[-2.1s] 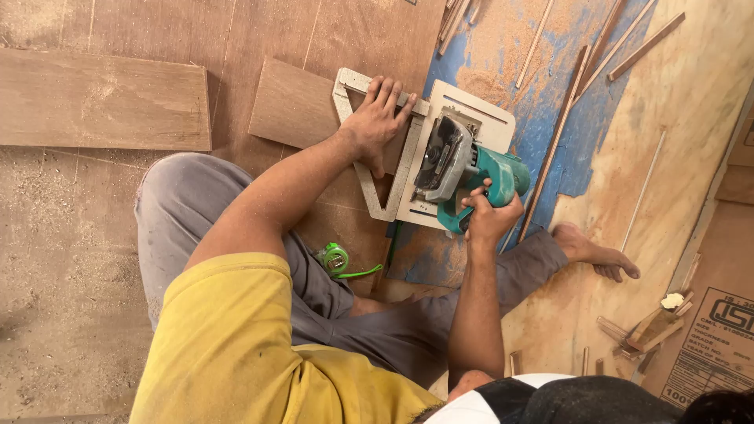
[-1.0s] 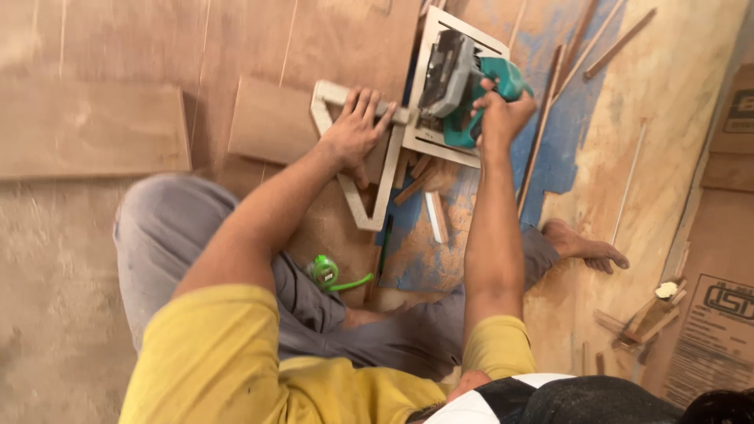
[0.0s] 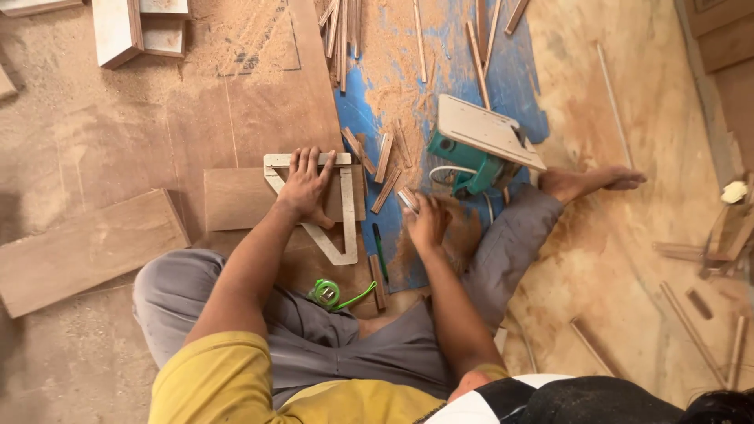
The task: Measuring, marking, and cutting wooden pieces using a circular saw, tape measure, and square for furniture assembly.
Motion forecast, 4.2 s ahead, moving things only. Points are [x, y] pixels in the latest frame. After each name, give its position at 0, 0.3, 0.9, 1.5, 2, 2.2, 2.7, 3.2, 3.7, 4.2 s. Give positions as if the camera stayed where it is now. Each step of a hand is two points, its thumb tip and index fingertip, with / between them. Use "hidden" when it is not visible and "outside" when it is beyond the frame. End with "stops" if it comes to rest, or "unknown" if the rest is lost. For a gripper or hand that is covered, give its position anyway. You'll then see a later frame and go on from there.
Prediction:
small plywood offcut strip: [409, 200] [371, 167] [364, 209] [361, 171] [366, 217] [370, 216] [357, 203] [367, 163] [365, 180] [377, 244]
left hand: [328, 228]/[330, 150] [328, 231]/[330, 153] [324, 235]/[327, 156] [328, 238]/[324, 158] stops
right hand: [411, 205]/[423, 192] [385, 175]/[381, 162] [384, 207]/[371, 203] [375, 171]/[368, 164] [383, 212]/[374, 211] [377, 224]/[383, 213] [356, 214]/[364, 207] [371, 173]/[374, 163] [367, 188]/[371, 174] [400, 249]/[397, 245]

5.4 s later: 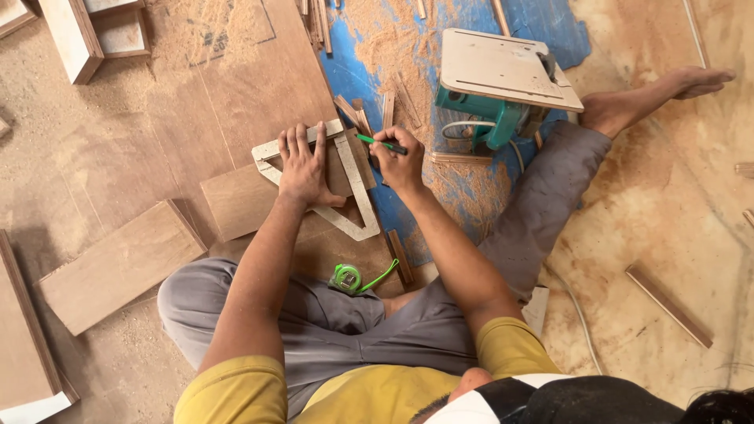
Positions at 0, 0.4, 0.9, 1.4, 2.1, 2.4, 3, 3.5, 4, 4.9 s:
white triangular square: [326, 177] [324, 179] [340, 190] [357, 194] [354, 196] [366, 193] [362, 191] [357, 181] [350, 179] [339, 183]
green and black pencil: [382, 144] [369, 144] [401, 171] [396, 168] [391, 168] [394, 167] [382, 166] [382, 170] [390, 172] [371, 161]
left hand: [340, 207]/[318, 123] [337, 209]/[316, 125] [346, 221]/[333, 134] [331, 158]/[330, 138] [327, 157]/[320, 157] [356, 197]/[329, 134] [350, 222]/[333, 139] [348, 207]/[331, 125] [343, 202]/[328, 119] [336, 205]/[322, 122]
right hand: [378, 139]/[377, 139] [368, 138]/[367, 144] [388, 169]/[380, 165] [377, 162]/[369, 157] [372, 163]/[363, 158] [372, 162]/[364, 155] [363, 167]/[356, 158] [364, 171]/[363, 178] [370, 173]/[365, 176] [346, 147]/[351, 126]

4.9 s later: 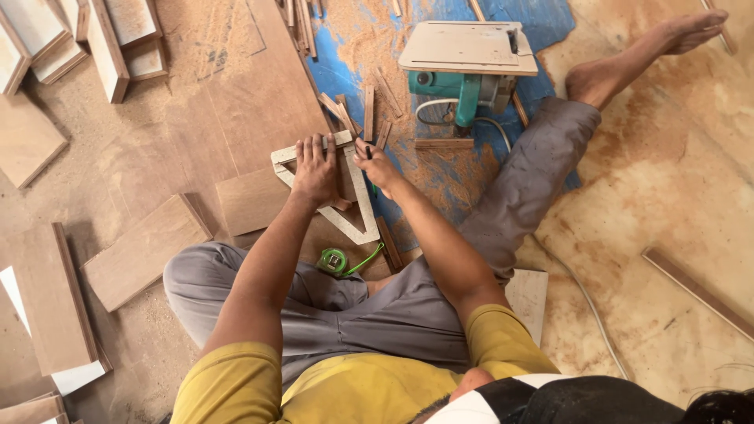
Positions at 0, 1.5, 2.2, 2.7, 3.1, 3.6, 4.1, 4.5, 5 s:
white triangular square: [332, 185] [351, 172] [218, 226] stops
short plywood board: [290, 193] [290, 193] [290, 193] [309, 154] [312, 154] [298, 156] [364, 145] [362, 147] [370, 143]
green and black pencil: [370, 165] [454, 196] [486, 175] [498, 169] [499, 168] [483, 165] [421, 180] [361, 171] [362, 178]
left hand: [345, 211]/[327, 134] [345, 142]/[337, 118] [220, 188]/[217, 186] [350, 179]/[301, 136] [364, 163]/[354, 150] [381, 181]/[310, 142] [372, 181]/[365, 101] [332, 149]/[319, 138] [335, 144]/[325, 142]
right hand: [351, 157]/[358, 137] [485, 165]/[443, 180] [473, 167]/[479, 166] [486, 163]/[489, 161] [487, 159]/[491, 158] [475, 154]/[470, 155] [393, 179]/[397, 174] [342, 171]/[344, 165] [344, 173]/[345, 171]

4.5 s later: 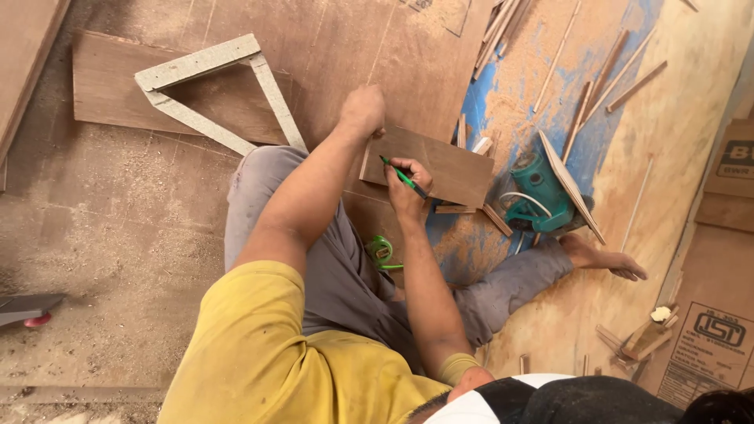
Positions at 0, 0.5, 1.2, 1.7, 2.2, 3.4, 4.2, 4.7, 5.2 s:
short plywood board: [428, 166] [424, 163] [426, 161] [429, 155] [430, 164] [449, 163] [492, 199] stops
green and black pencil: [404, 178] [395, 181] [403, 181] [404, 198] [399, 175] [463, 213] [450, 213] stops
green tape measure: [379, 250] [379, 250] [379, 250] [379, 250] [379, 250] [379, 250] [379, 250] [460, 242] [470, 245]
left hand: [375, 132]/[372, 113] [377, 130]/[369, 119] [375, 132]/[368, 113] [377, 131]/[367, 117] [378, 139]/[365, 117] [380, 140]/[375, 117] [378, 207]/[372, 202] [420, 238]/[427, 212] [413, 189]/[403, 190]
right hand: [389, 163]/[393, 161] [383, 164]/[386, 164] [391, 166]/[395, 162] [393, 182]/[395, 182] [385, 159]/[389, 157] [450, 197]/[453, 196] [444, 216]/[439, 231] [436, 223]/[430, 219] [431, 237]/[442, 232]

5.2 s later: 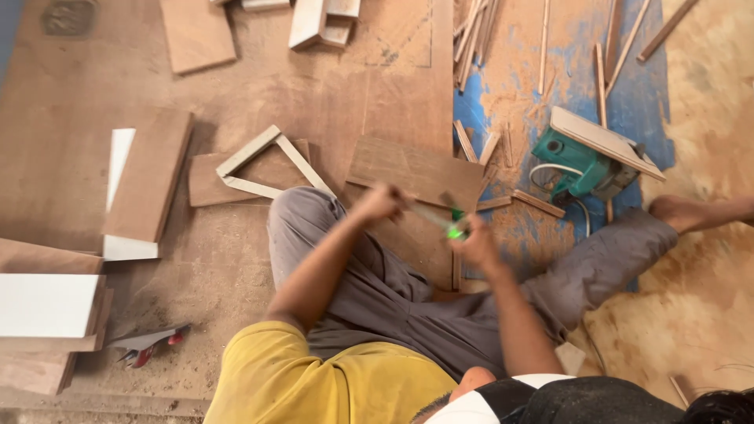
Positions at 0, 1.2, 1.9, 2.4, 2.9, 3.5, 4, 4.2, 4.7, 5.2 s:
green and black pencil: [454, 210] [481, 213] [477, 219] [476, 219] [479, 220] [480, 240] [479, 215] [490, 202] [483, 195] [483, 193]
green tape measure: [456, 230] [469, 228] [460, 227] [458, 227] [461, 226] [477, 222] [478, 203] [477, 198] [465, 195] [462, 194]
left hand: [409, 200]/[406, 204] [344, 193]/[327, 186] [344, 201]/[328, 192] [344, 199]/[327, 190] [343, 197]/[327, 189] [333, 179]/[329, 181] [343, 167]/[337, 167] stops
right hand: [443, 238]/[458, 231] [485, 203]/[469, 214] [451, 220]/[454, 219] [451, 219]/[453, 219] [455, 216]/[455, 217] [479, 221]/[475, 215] [478, 204]/[475, 199] [477, 179]/[473, 179] [456, 188]/[456, 186] [455, 188]/[457, 189]

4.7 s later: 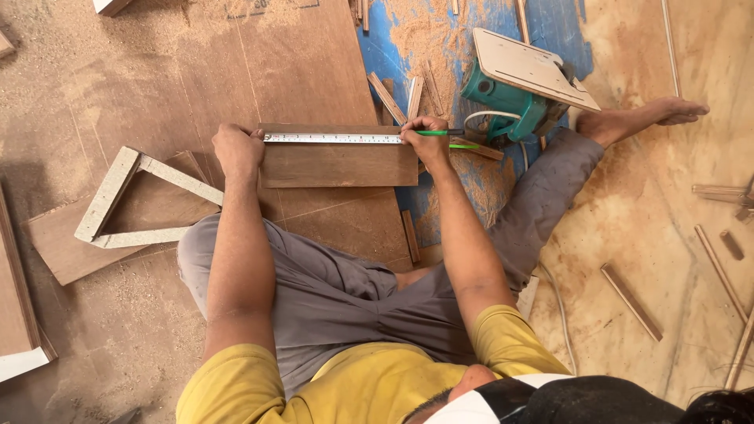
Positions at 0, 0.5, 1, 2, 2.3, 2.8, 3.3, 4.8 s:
white triangular square: [139, 204] [139, 204] [139, 204] [139, 204] [139, 204] [139, 204] [122, 194] [417, 119]
green and black pencil: [434, 133] [433, 131] [432, 133] [434, 131] [429, 156] [396, 193] [350, 224] [422, 154]
green tape measure: [415, 140] [411, 141] [409, 142] [412, 141] [430, 144] [395, 183] [346, 238] [356, 235]
left hand: [262, 133]/[252, 139] [261, 133]/[252, 139] [263, 133]/[253, 142] [259, 133]/[250, 140] [262, 133]/[252, 138] [292, 144]/[285, 144] [113, 163]/[67, 159] [316, 114]/[310, 105]
right hand: [402, 131]/[402, 129] [401, 131]/[403, 133] [400, 133]/[402, 134] [400, 130]/[401, 131] [438, 136]/[431, 128] [399, 182]/[395, 184] [356, 221]/[359, 216] [417, 161]/[402, 174]

